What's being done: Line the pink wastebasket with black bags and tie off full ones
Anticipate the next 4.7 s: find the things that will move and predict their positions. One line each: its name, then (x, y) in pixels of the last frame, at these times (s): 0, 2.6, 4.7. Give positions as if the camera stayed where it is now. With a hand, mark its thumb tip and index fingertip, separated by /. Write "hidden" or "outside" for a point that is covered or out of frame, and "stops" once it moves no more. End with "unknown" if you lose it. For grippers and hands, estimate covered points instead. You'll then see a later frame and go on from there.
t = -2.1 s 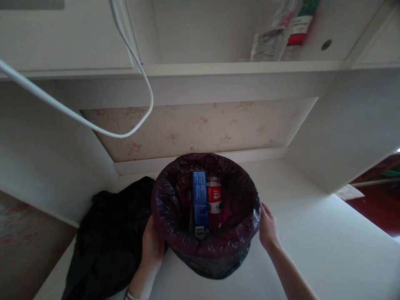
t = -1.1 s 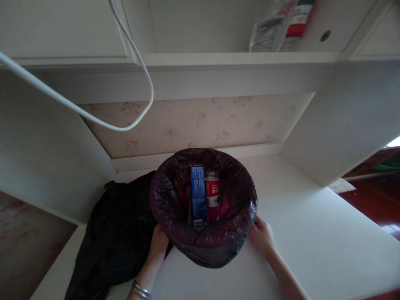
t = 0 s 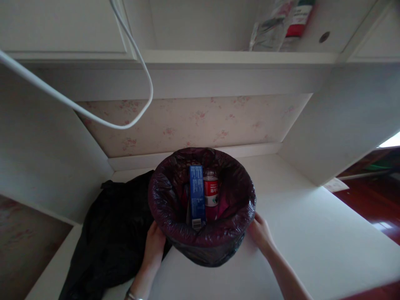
black plastic trash bag: (202, 206) (199, 191) (200, 183)
left hand: (168, 218)/(168, 215) (160, 168)/(159, 160) (117, 156)/(125, 154)
right hand: (243, 211)/(239, 214) (229, 154)/(228, 151) unknown

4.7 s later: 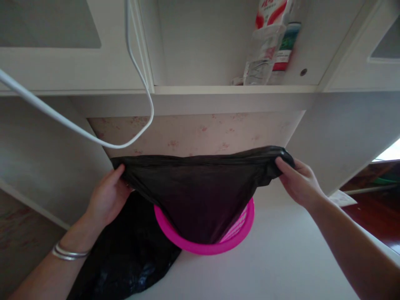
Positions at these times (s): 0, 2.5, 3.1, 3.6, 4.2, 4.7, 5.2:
black plastic trash bag: (203, 193) hidden (226, 258) (214, 253) (207, 247) stops
pink mesh wastebasket: (205, 233) (188, 175) (191, 164) stops
left hand: (131, 168)/(137, 165) (170, 170)/(172, 178) (212, 241)/(207, 210) (180, 207)/(181, 207) (107, 205)/(113, 198) (146, 192)/(144, 184) (103, 198)/(115, 190)

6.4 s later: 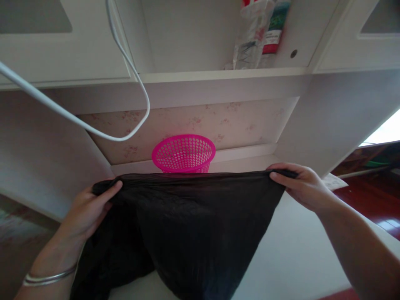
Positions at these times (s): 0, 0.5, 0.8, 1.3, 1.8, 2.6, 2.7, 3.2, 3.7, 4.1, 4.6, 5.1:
black plastic trash bag: (203, 229) (200, 225) (201, 232) (201, 233) (200, 238) (190, 233) (192, 231) (209, 240) (208, 255) (209, 262) (208, 259) (207, 260)
left hand: (125, 183)/(120, 181) (81, 180)/(94, 171) (121, 186)/(129, 176) (110, 187)/(97, 176) (123, 198)/(124, 181) (122, 233)/(142, 189) (133, 216)/(151, 190) (164, 181)/(165, 188) (199, 196)/(201, 205) (209, 204)/(212, 203) (205, 205)/(201, 209) (211, 207)/(215, 213)
right hand: (269, 174)/(266, 170) (296, 169)/(292, 152) (277, 184)/(256, 171) (285, 171)/(290, 160) (258, 196)/(269, 167) (297, 192)/(288, 152) (286, 197)/(260, 161) (261, 182)/(255, 192) (229, 208)/(205, 196) (215, 231)/(217, 239) (215, 216)/(205, 204) (217, 219)/(215, 193)

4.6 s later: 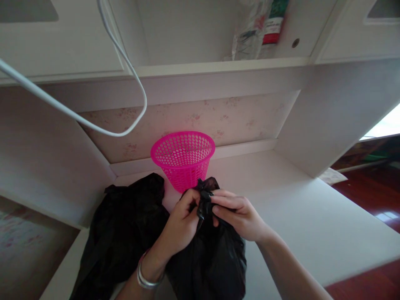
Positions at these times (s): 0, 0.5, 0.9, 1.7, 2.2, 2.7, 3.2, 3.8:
black plastic trash bag: (209, 254) (207, 255) (205, 256) (204, 258) (209, 259) (213, 255) (212, 252) (210, 241)
left hand: (206, 201)/(201, 205) (212, 203)/(215, 209) (213, 211)/(216, 219) (215, 217)/(209, 213) (209, 221)/(225, 218) (201, 223)/(217, 219) (199, 223)/(215, 223) (182, 234)/(192, 234)
right hand: (215, 212)/(206, 200) (217, 215)/(215, 189) (213, 190)/(211, 197) (213, 227)/(214, 228) (222, 210)/(214, 208) (224, 219)/(213, 199) (223, 192)/(219, 192) (238, 179)/(236, 179)

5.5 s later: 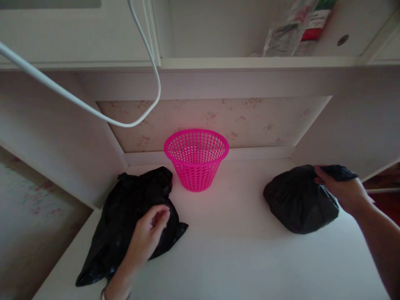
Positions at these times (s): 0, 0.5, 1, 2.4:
black plastic trash bag: (130, 221) (134, 227) (137, 231) (193, 210)

